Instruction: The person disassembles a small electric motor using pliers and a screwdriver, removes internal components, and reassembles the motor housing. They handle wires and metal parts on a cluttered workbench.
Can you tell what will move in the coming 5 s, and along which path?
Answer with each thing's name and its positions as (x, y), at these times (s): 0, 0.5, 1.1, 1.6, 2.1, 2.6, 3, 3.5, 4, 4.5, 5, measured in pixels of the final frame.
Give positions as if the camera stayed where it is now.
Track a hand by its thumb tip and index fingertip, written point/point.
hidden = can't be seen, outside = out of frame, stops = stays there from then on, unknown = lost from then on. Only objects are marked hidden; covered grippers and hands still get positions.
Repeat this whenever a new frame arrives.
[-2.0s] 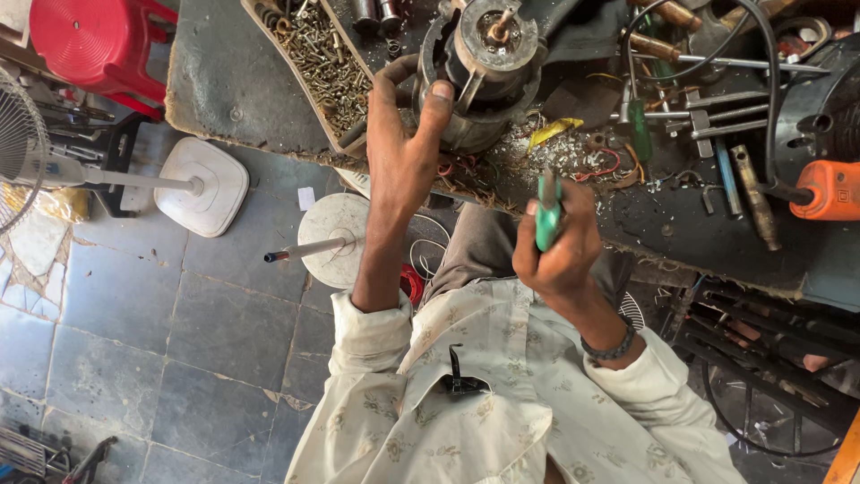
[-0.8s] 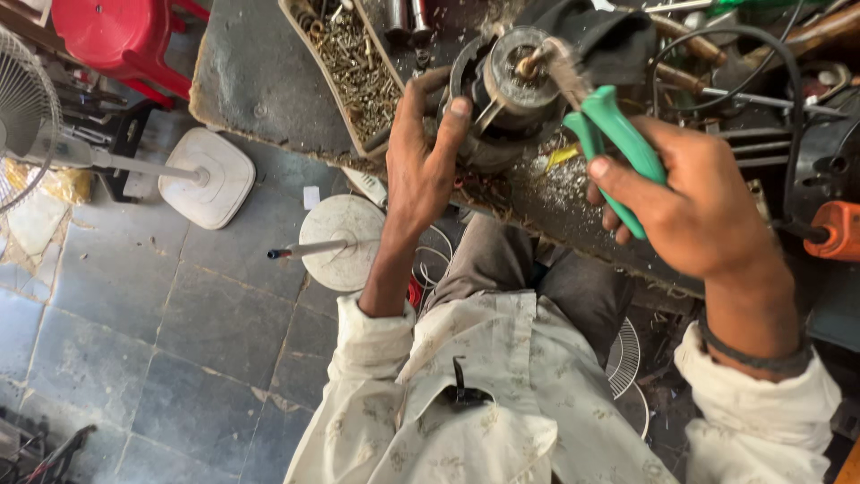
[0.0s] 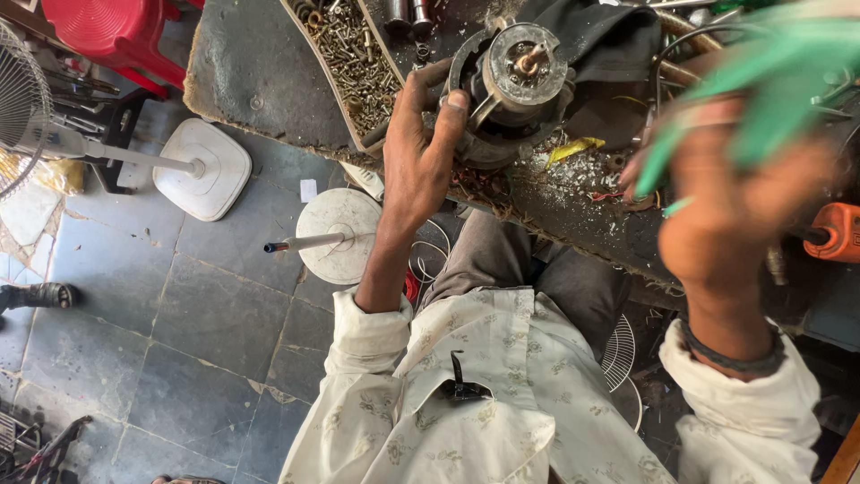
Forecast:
small electric motor with wires: (509, 89) (513, 93) (509, 87) (511, 95) (512, 96) (522, 110) (526, 122) (541, 150) (556, 115) (569, 158) (527, 139)
green-handled cutting pliers: (759, 87) (634, 111) (730, 64) (585, 148) (706, 53) (614, 45) stops
left hand: (455, 97)/(448, 67) (458, 99)/(449, 67) (451, 100)/(445, 70) (460, 102)/(450, 68) (461, 107)/(449, 73) (494, 119)/(468, 75) (495, 184)/(486, 165) (494, 150)/(559, 156) (573, 191)/(557, 119) (572, 238)/(553, 136) (534, 231)/(536, 151)
right hand: (667, 123)/(650, 104) (623, 159)/(601, 154) (674, 120)/(652, 128) (591, 197)/(591, 205) (672, 105)/(677, 109) (555, 175)/(562, 52) (551, 166)/(556, 42) (578, 201)/(585, 132) (595, 236)/(702, 180) (581, 237)/(643, 122) (552, 231)/(619, 135)

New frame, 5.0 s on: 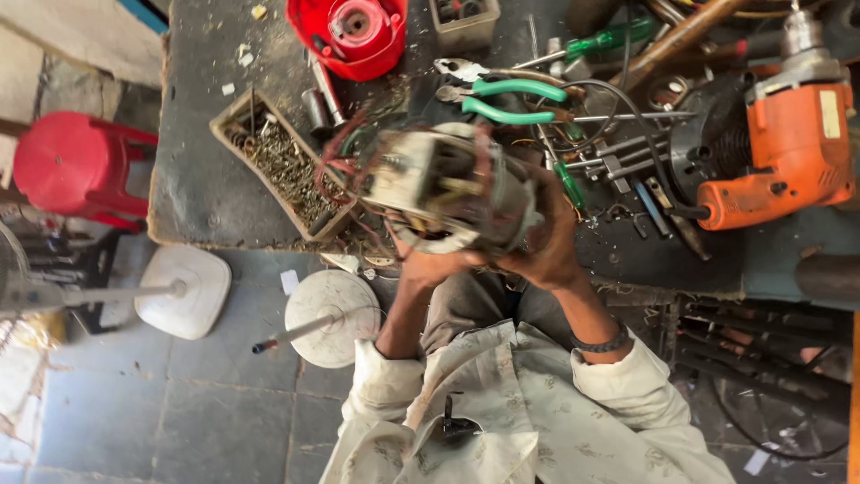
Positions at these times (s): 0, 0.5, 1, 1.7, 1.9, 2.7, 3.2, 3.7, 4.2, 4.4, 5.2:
small electric motor with wires: (450, 188) (435, 185) (433, 183) (395, 184) (395, 182) (408, 174) (425, 182) (426, 196) (438, 199) (427, 200) (430, 199)
left hand: (477, 262)/(468, 195) (435, 259)/(425, 175) (424, 256)/(423, 186) (366, 240)/(381, 176) (371, 238)/(391, 178) (354, 192)/(406, 163) (473, 214)/(451, 189) (418, 210)/(447, 195) (392, 219)/(442, 198) (397, 210)/(453, 202) (399, 217)/(435, 191)
right hand: (487, 258)/(516, 170) (463, 255)/(507, 174) (468, 250)/(505, 177) (435, 252)/(495, 177) (436, 251)/(498, 171) (583, 216)/(588, 199) (565, 232)/(565, 220) (559, 235)/(544, 206) (553, 230)/(556, 216) (549, 227)/(553, 211) (524, 212)/(525, 204)

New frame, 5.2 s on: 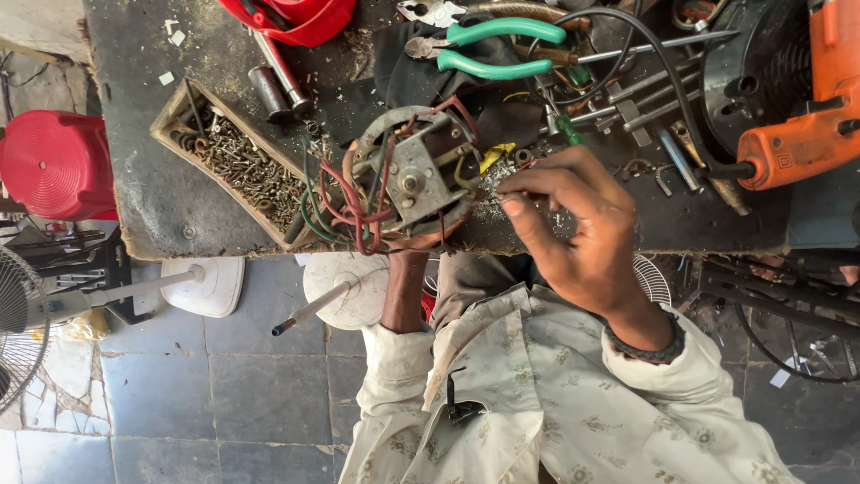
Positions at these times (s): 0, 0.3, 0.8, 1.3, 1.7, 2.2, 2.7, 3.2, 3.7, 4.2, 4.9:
small electric motor with wires: (410, 171) (415, 180) (423, 177) (416, 181) (422, 180) (416, 184) (402, 174) (418, 176) (421, 172) (417, 166) (456, 180)
left hand: (377, 200)/(415, 158) (381, 212)/(387, 157) (388, 201)/(369, 147) (412, 196)/(369, 147) (413, 204)/(381, 152) (410, 202)/(394, 152) (403, 199)/(418, 155) (441, 192)/(371, 153) (446, 195)/(381, 155) (449, 197)/(398, 157) (439, 176)/(398, 150)
right hand: (510, 204)/(511, 191) (482, 209)/(489, 193) (488, 212)/(496, 191) (468, 218)/(497, 191) (485, 206)/(497, 194) (474, 213)/(507, 190) (470, 197)/(498, 197) (478, 203)/(496, 198) (475, 205)/(491, 193) (472, 198)/(488, 191) (555, 199)/(563, 186)

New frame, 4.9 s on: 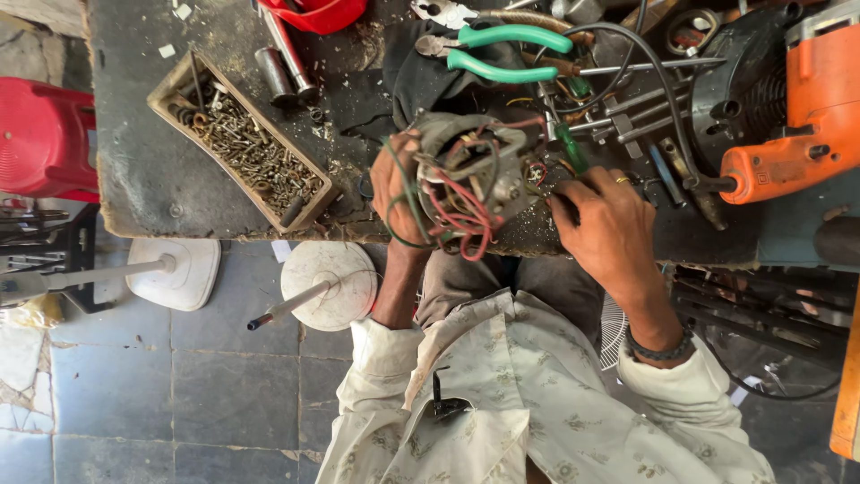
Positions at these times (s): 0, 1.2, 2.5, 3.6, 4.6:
small electric motor with wires: (464, 172) (493, 181) (495, 186) (492, 184) (492, 178)
left hand: (446, 168)/(411, 137) (491, 199)/(467, 151) (488, 194)/(475, 157) (483, 192)/(477, 156) (479, 187)/(482, 156)
right hand: (553, 201)/(561, 189) (507, 175)/(498, 159) (506, 177)/(496, 154) (500, 187)/(506, 172) (499, 175)/(513, 168)

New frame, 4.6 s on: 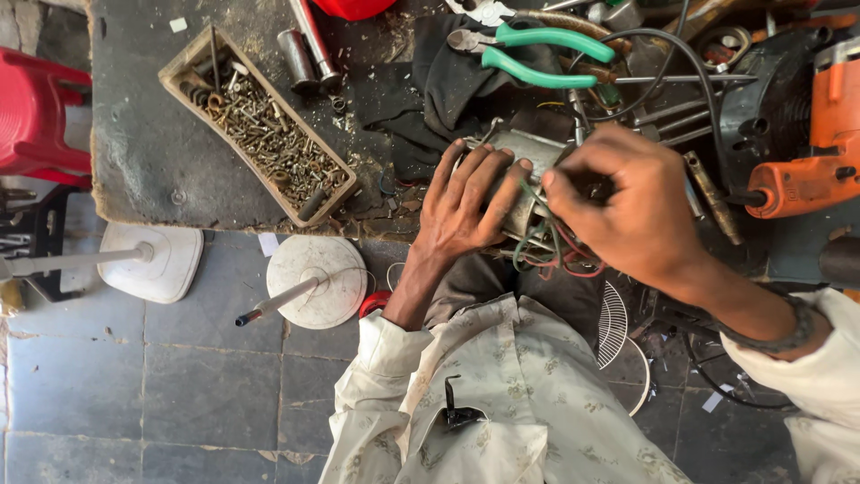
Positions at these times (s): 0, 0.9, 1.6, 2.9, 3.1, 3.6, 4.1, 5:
small electric motor with wires: (531, 184) (529, 187) (487, 173) (518, 185) (523, 185) stops
left hand: (513, 192)/(526, 162) (520, 200)/(519, 162) (477, 178)/(430, 147) (499, 190)/(475, 157) (505, 202)/(481, 160) (508, 204)/(485, 159) (513, 202)/(486, 156) (516, 210)/(488, 157)
right hand: (549, 183)/(563, 176) (544, 189)/(560, 179) (596, 205)/(603, 190) (590, 140)/(581, 127) (589, 143)/(578, 129) (578, 146)/(570, 132) (565, 136)/(562, 139) (572, 141)/(580, 134)

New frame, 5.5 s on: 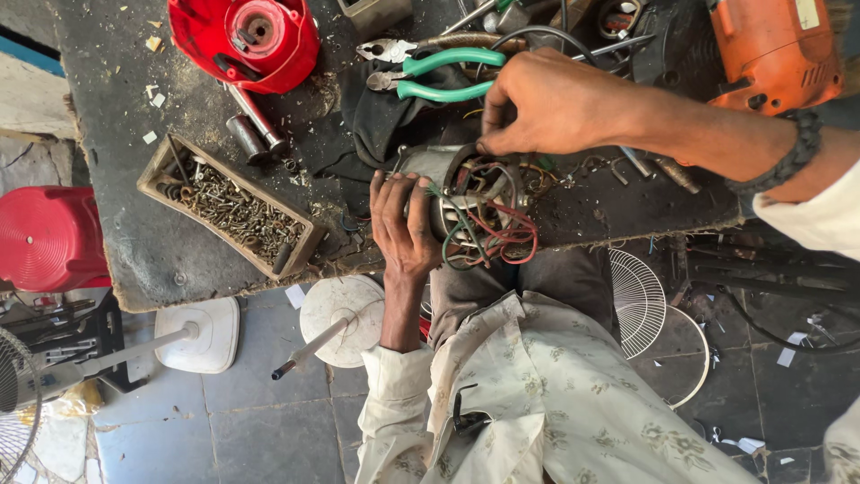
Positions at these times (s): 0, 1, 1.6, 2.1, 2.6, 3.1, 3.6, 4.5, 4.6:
small electric motor with wires: (469, 195) (466, 199) (404, 196) (383, 195) (412, 181) (418, 180) (428, 184) stops
left hand: (469, 225)/(422, 182) (463, 224)/(420, 186) (422, 224)/(387, 190) (372, 217)/(403, 190) (446, 211)/(349, 198) (426, 204)/(360, 191) (449, 198)/(357, 187) (433, 193)/(362, 186) (436, 193)/(362, 187)
right hand: (491, 148)/(501, 137) (490, 152)/(495, 139) (550, 162)/(543, 147) (513, 177)/(510, 163) (444, 274)/(448, 264) (394, 311)/(387, 283) (457, 245)/(458, 233) (430, 254)/(446, 238) (437, 264)/(449, 244)

